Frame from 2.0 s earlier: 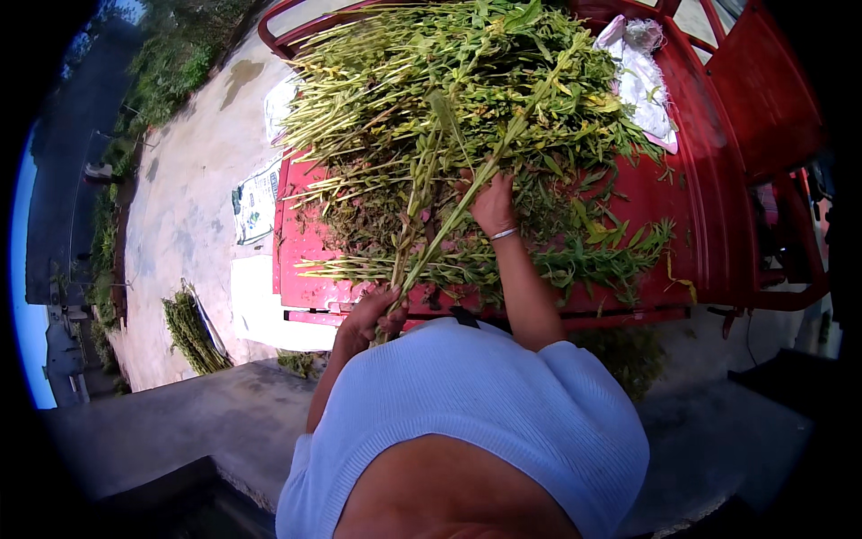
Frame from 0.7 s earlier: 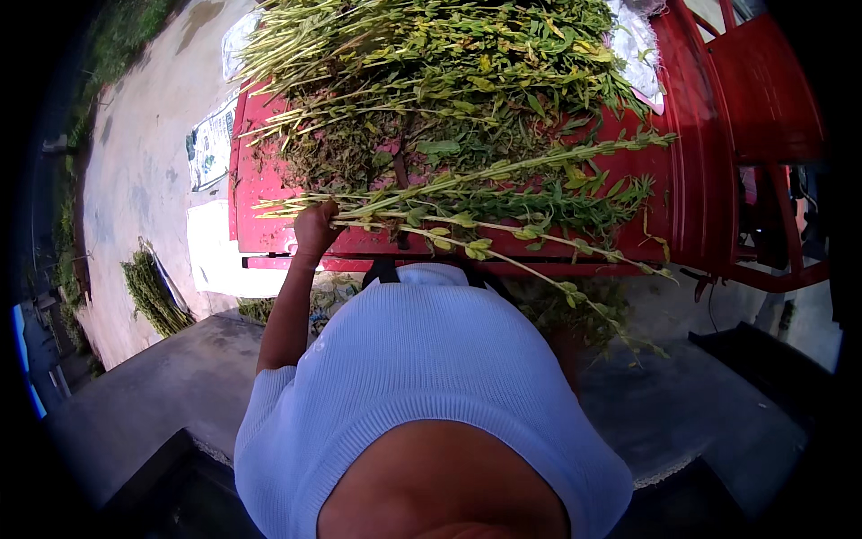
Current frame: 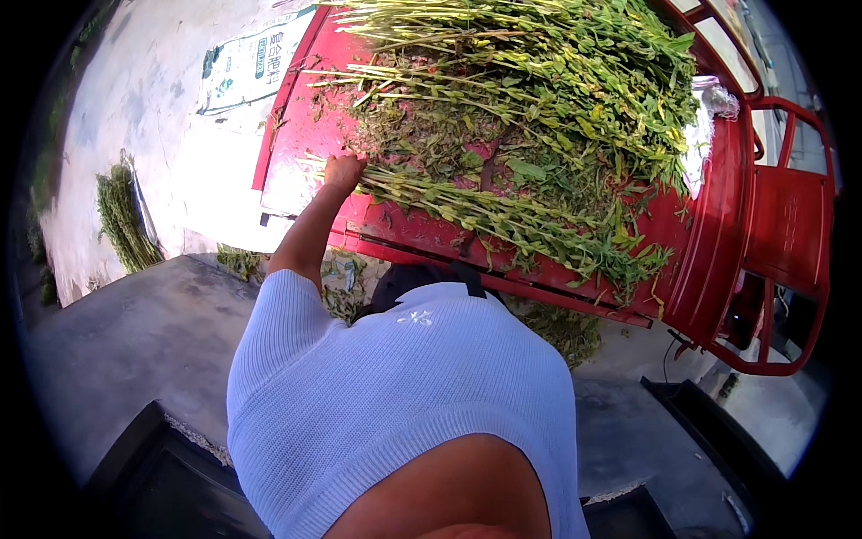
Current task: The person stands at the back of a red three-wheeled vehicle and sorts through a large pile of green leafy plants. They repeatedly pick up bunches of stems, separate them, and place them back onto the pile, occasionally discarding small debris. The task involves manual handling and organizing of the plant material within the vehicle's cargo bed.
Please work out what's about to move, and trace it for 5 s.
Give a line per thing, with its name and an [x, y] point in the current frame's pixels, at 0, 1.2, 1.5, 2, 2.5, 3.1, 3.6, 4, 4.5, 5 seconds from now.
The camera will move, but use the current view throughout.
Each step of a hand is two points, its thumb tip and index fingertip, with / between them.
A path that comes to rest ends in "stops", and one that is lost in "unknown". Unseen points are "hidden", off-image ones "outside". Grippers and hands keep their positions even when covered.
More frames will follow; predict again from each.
bunch of sesame stalks with pods: [498, 102] [498, 102] [498, 102] [499, 128] [495, 138] [493, 130] [484, 135] [489, 159] [502, 164] [519, 154]
left hand: [358, 172]/[358, 167] [418, 153]/[418, 137] [435, 96]/[441, 80] [441, 106]/[443, 101] [429, 131]/[429, 116] [398, 129]/[395, 120] [357, 124]/[358, 120] [357, 114]/[360, 108] [427, 111]/[430, 109] [438, 108]/[440, 109]
right hand: [511, 330]/[514, 327] [619, 442]/[594, 470] [684, 300]/[662, 308] [690, 149]/[668, 142] [680, 217]/[639, 203] [597, 231]/[523, 195] [555, 159]/[537, 143] [534, 249]/[534, 242] [537, 263]/[541, 257] [565, 195]/[523, 178]

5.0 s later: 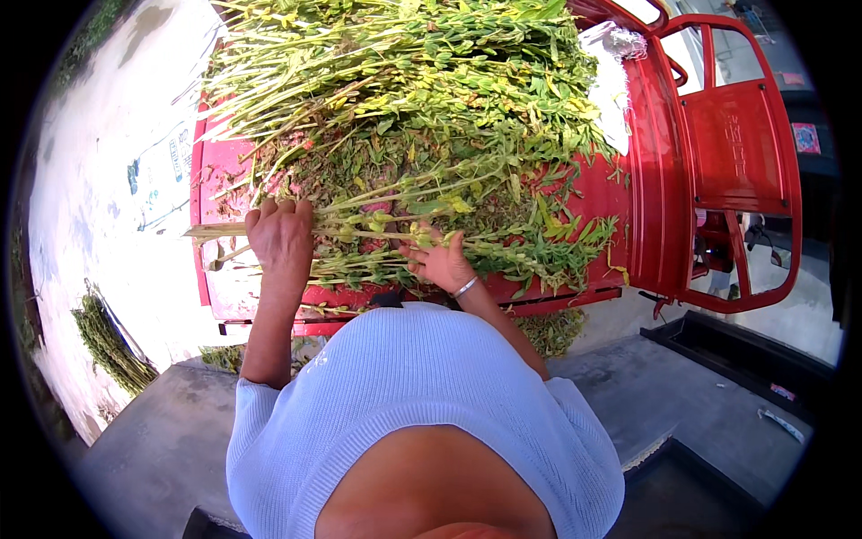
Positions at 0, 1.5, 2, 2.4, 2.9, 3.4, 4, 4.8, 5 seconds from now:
bunch of sesame stalks with pods: [411, 202] [475, 225] [479, 236] [463, 230] [468, 227] [463, 234] [471, 233] [451, 216] [451, 216]
left hand: [297, 219]/[298, 220] [383, 296]/[364, 309] [399, 304]/[376, 317] [399, 306]/[376, 314] [391, 301]/[373, 308] [385, 302]/[370, 306] [385, 304]/[371, 303] [384, 311]/[373, 306] [386, 312]/[376, 306]
right hand: [461, 233]/[420, 226] [503, 225]/[519, 221] [490, 251]/[491, 244] [494, 227]/[489, 229] [468, 242]/[475, 246] [495, 251]/[497, 235] [518, 306]/[518, 303] [517, 219]/[516, 222] [546, 215]/[543, 212]

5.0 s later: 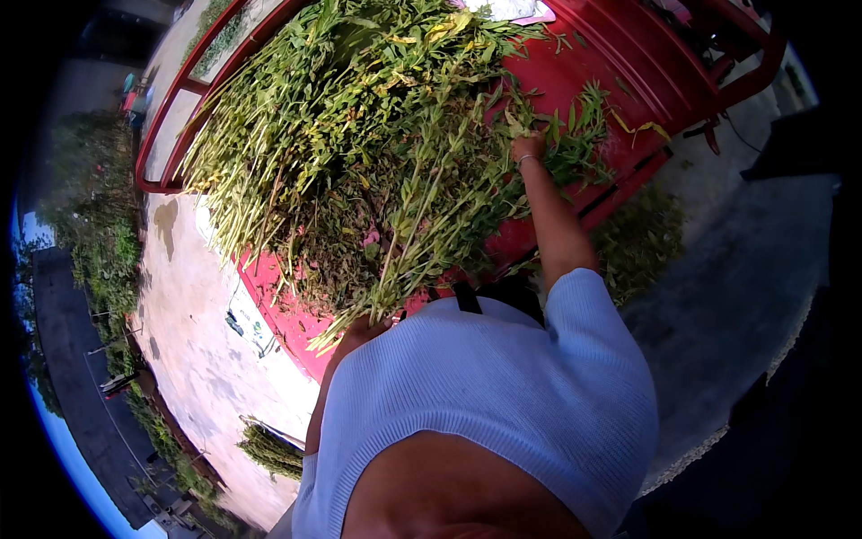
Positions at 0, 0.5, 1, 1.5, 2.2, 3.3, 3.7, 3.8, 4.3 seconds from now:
bunch of sesame stalks with pods: [438, 202] [464, 230] [442, 261] [443, 254] [457, 248] hidden hidden hidden hidden
bunch of leafy green sesame stalks: hidden hidden hidden hidden hidden [345, 201] [373, 221] [376, 225] [355, 229]
left hand: [385, 322]/[385, 320] [360, 343]/[351, 331] [356, 331]/[353, 329] [352, 327]/[351, 325] [254, 205]/[228, 189] [358, 263]/[349, 257] [316, 274]/[324, 274] [314, 284]/[325, 285] [328, 311]/[339, 302]
right hand: [519, 137]/[515, 136] [646, 176]/[649, 179] [566, 265]/[571, 260] [544, 250]/[547, 244] [531, 237]/[531, 232] [352, 218]/[350, 222] [371, 219]/[368, 215] [373, 212]/[369, 208] [371, 197]/[372, 201]

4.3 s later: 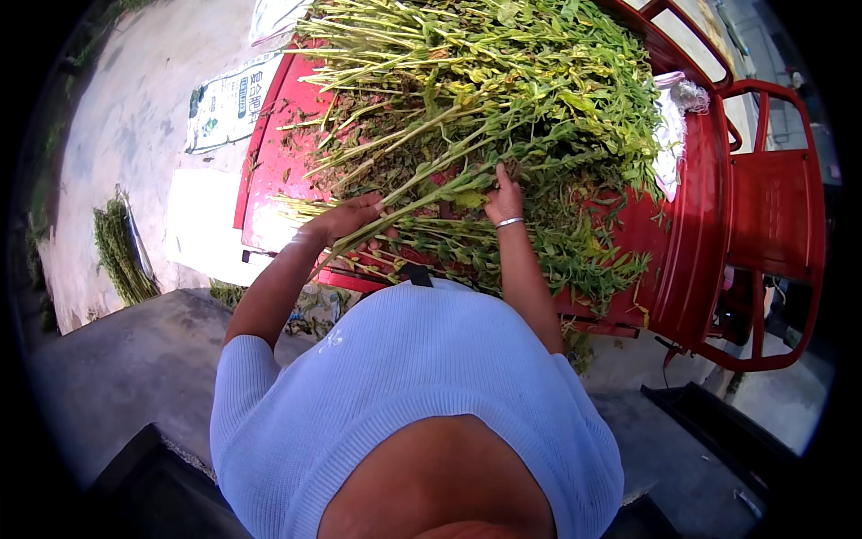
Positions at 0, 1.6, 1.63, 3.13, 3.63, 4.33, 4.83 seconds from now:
bunch of leafy green sesame stalks: [471, 172] [508, 173] [505, 173] [502, 176] [495, 175] [504, 173] [511, 155]
left hand: [380, 205]/[392, 206] [409, 244]/[418, 224] [411, 244]/[422, 227] [397, 242]/[412, 254] [398, 235]/[412, 249] [408, 246]/[423, 258] [385, 242]/[406, 259]
right hand: [499, 164]/[490, 164] [538, 291]/[544, 279] [527, 272]/[531, 261] [481, 195]/[462, 166] [475, 189]/[467, 178] [537, 197]/[533, 194] [544, 142]/[536, 139]

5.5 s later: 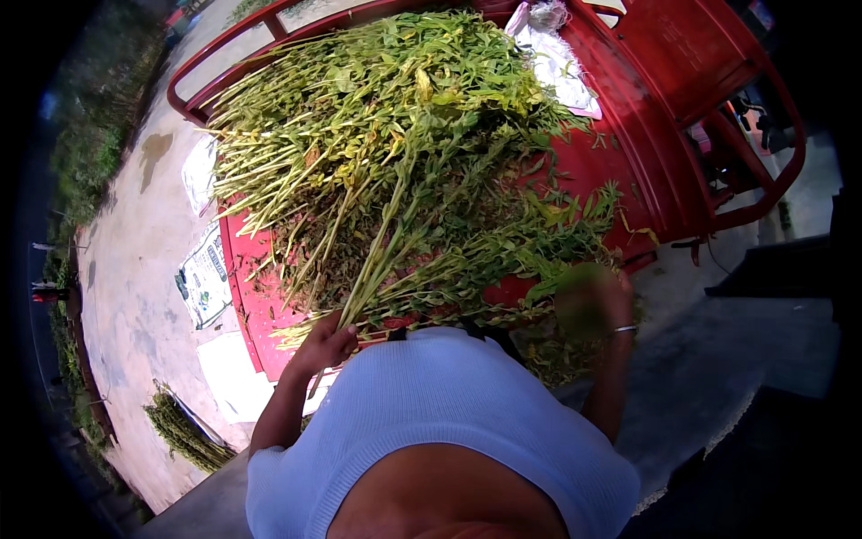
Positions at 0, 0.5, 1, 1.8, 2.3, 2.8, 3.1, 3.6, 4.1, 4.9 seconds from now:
bunch of leafy green sesame stalks: [408, 209] [413, 220] [473, 208] [468, 249] [452, 254] [450, 250] [459, 256] [468, 251] [473, 246] [473, 245]
left hand: [352, 327]/[359, 325] [349, 374]/[342, 350] [356, 360]/[346, 339] [345, 353]/[331, 346] [340, 347]/[338, 346] [327, 337]/[327, 345] [323, 354]/[302, 355] [321, 358]/[303, 361] [316, 360]/[294, 359] [313, 355]/[289, 355]
right hand: [605, 277]/[608, 273] [483, 207]/[448, 209] [489, 184]/[472, 169] [496, 249]/[492, 251] [517, 214]/[530, 202] [502, 296]/[503, 299] [564, 246]/[579, 234] [551, 206]/[548, 210] [540, 204]/[567, 180] [526, 213]/[529, 221]

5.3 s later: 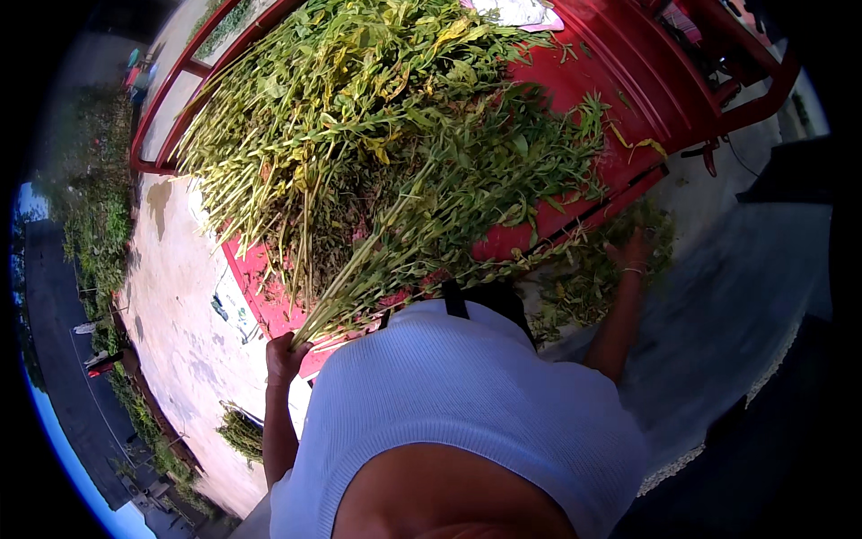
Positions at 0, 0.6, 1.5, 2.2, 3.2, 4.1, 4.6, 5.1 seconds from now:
bunch of leafy green sesame stalks: [418, 216] [405, 238] [416, 238] [405, 241] [414, 271] [394, 264] [380, 261] [380, 261]
single long sesame stalk: [323, 135] [323, 135] [323, 135] [323, 135] [323, 135] [323, 135] [323, 135] [299, 127]
few yellow-green sesame stalks: hidden [305, 213] [305, 213] [305, 213] [305, 213] [305, 213] [320, 181] [295, 206]
left hand: [310, 346]/[294, 349] [326, 338]/[312, 343] [321, 349]/[324, 351] [330, 344]/[322, 343] [340, 344]/[329, 340] [314, 325]/[302, 324] [320, 257]/[310, 255] [300, 255]/[295, 255]
right hand: [607, 241]/[631, 225] [410, 241]/[413, 239] [457, 193]/[460, 201] [536, 218]/[546, 214] [494, 228]/[484, 236] [476, 270]/[495, 265] [423, 200]/[426, 189] [332, 129]/[330, 116]

